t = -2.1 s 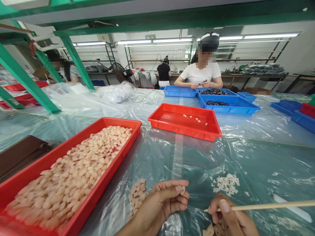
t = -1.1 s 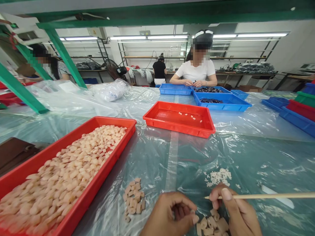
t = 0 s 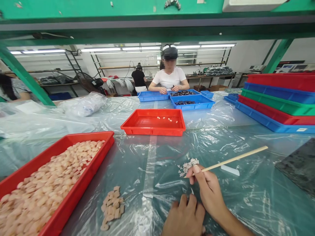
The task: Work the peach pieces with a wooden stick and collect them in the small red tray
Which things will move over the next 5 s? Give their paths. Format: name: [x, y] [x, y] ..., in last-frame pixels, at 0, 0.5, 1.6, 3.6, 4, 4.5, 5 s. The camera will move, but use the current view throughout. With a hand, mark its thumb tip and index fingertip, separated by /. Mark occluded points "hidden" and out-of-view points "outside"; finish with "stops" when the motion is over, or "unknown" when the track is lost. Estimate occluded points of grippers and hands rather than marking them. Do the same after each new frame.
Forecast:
handful of peach pieces: hidden hidden [167, 196] [171, 121] [173, 124] stops
left hand: [205, 232]/[198, 210] [202, 226]/[204, 225] [174, 180]/[181, 188] [169, 113]/[169, 114] [168, 200]/[173, 204] outside/[186, 235] outside

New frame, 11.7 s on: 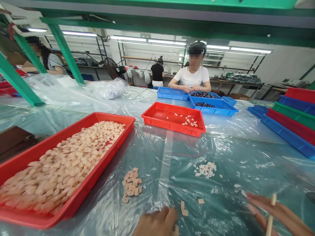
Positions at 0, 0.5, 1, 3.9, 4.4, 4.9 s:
wooden stick: hidden hidden [212, 211] hidden hidden [228, 196]

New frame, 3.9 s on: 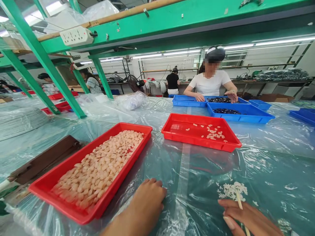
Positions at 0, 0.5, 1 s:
left hand: [162, 205]/[168, 205] [160, 209]/[166, 219] [198, 227]/[215, 235]

